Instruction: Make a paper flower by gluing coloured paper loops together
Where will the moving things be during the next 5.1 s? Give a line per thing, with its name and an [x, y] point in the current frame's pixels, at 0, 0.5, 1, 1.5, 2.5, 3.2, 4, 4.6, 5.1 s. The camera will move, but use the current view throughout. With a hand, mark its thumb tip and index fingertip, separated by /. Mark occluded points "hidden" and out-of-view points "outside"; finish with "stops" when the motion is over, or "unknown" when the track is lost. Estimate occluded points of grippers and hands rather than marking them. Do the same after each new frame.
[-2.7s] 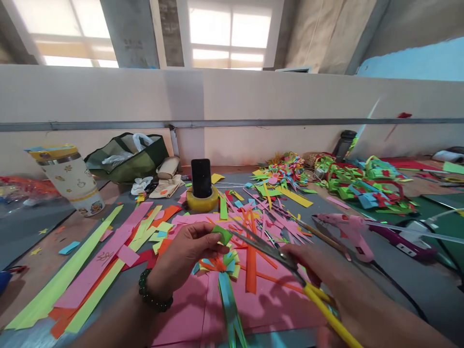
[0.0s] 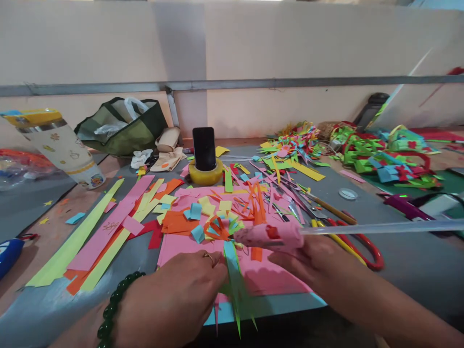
pink hot glue gun: [276, 237] [249, 235] [250, 236] [255, 236] [410, 189] [361, 199] stops
small green paper piece: hidden hidden hidden hidden [220, 273] [229, 227] [214, 235] [215, 243] [215, 242]
left hand: [219, 291]/[230, 291] [215, 290]/[229, 288] [212, 292]/[227, 286] [212, 294]/[228, 287] [214, 277]/[217, 286] [230, 229]/[230, 224] [214, 242]/[215, 234] [215, 244]/[212, 238] [211, 244]/[211, 239]
right hand: [268, 249]/[264, 252] [249, 249]/[246, 255] [250, 249]/[251, 260] [251, 252]/[251, 254] [377, 196]/[383, 213] unknown

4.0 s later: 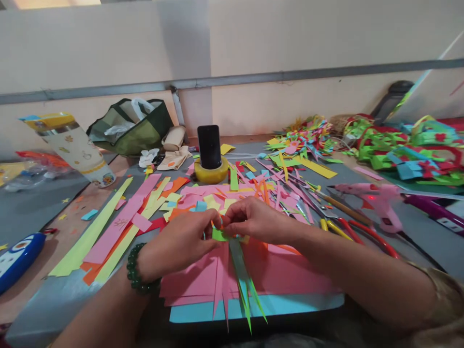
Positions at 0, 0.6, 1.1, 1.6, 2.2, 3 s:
left hand: [219, 240]/[220, 233] [219, 243]/[217, 236] [216, 242]/[216, 238] [215, 239]/[214, 238] [218, 241]/[216, 238] [205, 268]/[201, 282]
right hand: [228, 232]/[226, 233] [234, 231]/[223, 235] [240, 236]/[226, 243] [240, 238]/[228, 244] [241, 239]/[232, 246] [238, 237]/[227, 246]

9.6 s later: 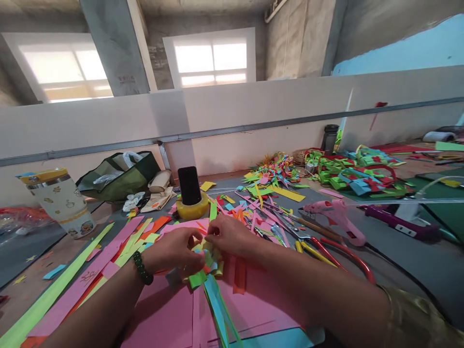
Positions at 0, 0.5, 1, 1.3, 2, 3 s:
multicoloured paper flower with tails: [205, 261] [204, 262] [198, 253] stops
left hand: [204, 258]/[204, 248] [205, 258]/[199, 250] [194, 214]/[187, 204] [94, 179]/[114, 182] [165, 227]/[166, 225] unknown
right hand: [208, 237]/[210, 239] [206, 223]/[216, 233] [213, 201]/[218, 212] [220, 192]/[221, 193] [228, 184]/[228, 185] [236, 179]/[235, 179]

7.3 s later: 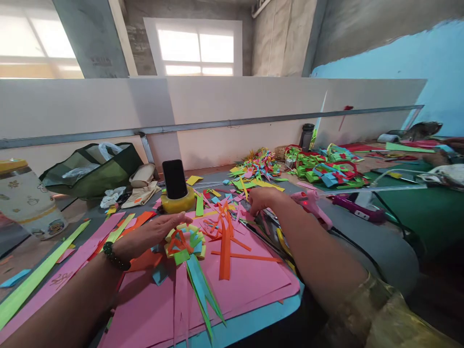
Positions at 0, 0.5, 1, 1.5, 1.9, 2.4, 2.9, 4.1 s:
yellow-handled scissors: [280, 235] [280, 235] [280, 235] [280, 235] [280, 235] [280, 235] [280, 235] [312, 264]
small pink paper piece: hidden hidden hidden hidden [231, 183] [193, 211] [197, 220] [199, 222]
left hand: [186, 218]/[194, 223] [192, 216]/[195, 222] [193, 219]/[195, 222] [194, 223]/[193, 231] [189, 209]/[191, 213] [195, 211]/[194, 214] [195, 217]/[192, 217] [198, 220]/[198, 220]
right hand: [254, 214]/[256, 210] [245, 207]/[247, 204] [246, 214]/[248, 212] [248, 209]/[250, 206] [232, 180]/[230, 182] [193, 210]/[195, 213] [251, 198]/[251, 197] [316, 294]/[284, 238]

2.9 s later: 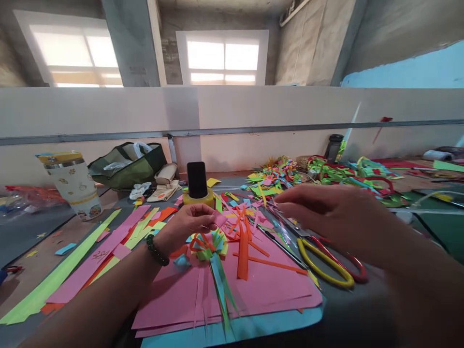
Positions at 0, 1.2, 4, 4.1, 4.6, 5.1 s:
yellow-handled scissors: [304, 246] [338, 278] hidden hidden [280, 240] [280, 240]
pink hot glue gun: [334, 216] [334, 216] [268, 231] [250, 240] [235, 240] [233, 244]
left hand: [219, 217]/[215, 217] [225, 219]/[223, 220] [208, 307]/[213, 318] [207, 308]/[211, 319] [207, 312]/[206, 320] [205, 309]/[203, 317]
right hand: [278, 204]/[275, 204] [341, 309]/[307, 249] [260, 245]/[246, 235] [245, 255]/[235, 247] [225, 256]/[240, 269] [224, 257]/[235, 268]

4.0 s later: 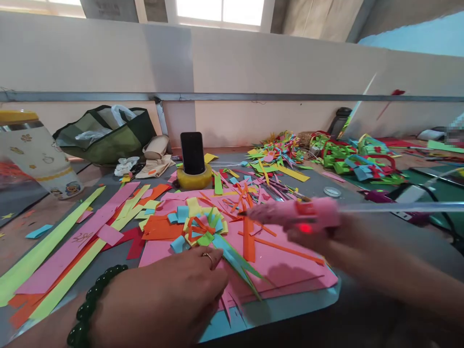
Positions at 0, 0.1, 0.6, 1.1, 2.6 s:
pink hot glue gun: [301, 215] [273, 225] [245, 223] [243, 228] [243, 227]
left hand: [218, 300]/[224, 309] [217, 301]/[222, 311] [217, 304]/[216, 312] [215, 301]/[213, 310] [214, 301]/[214, 307]
right hand: [285, 232]/[262, 217] [265, 242]/[247, 231] [235, 241]/[250, 253] [235, 243]/[244, 251] [236, 242]/[245, 249]

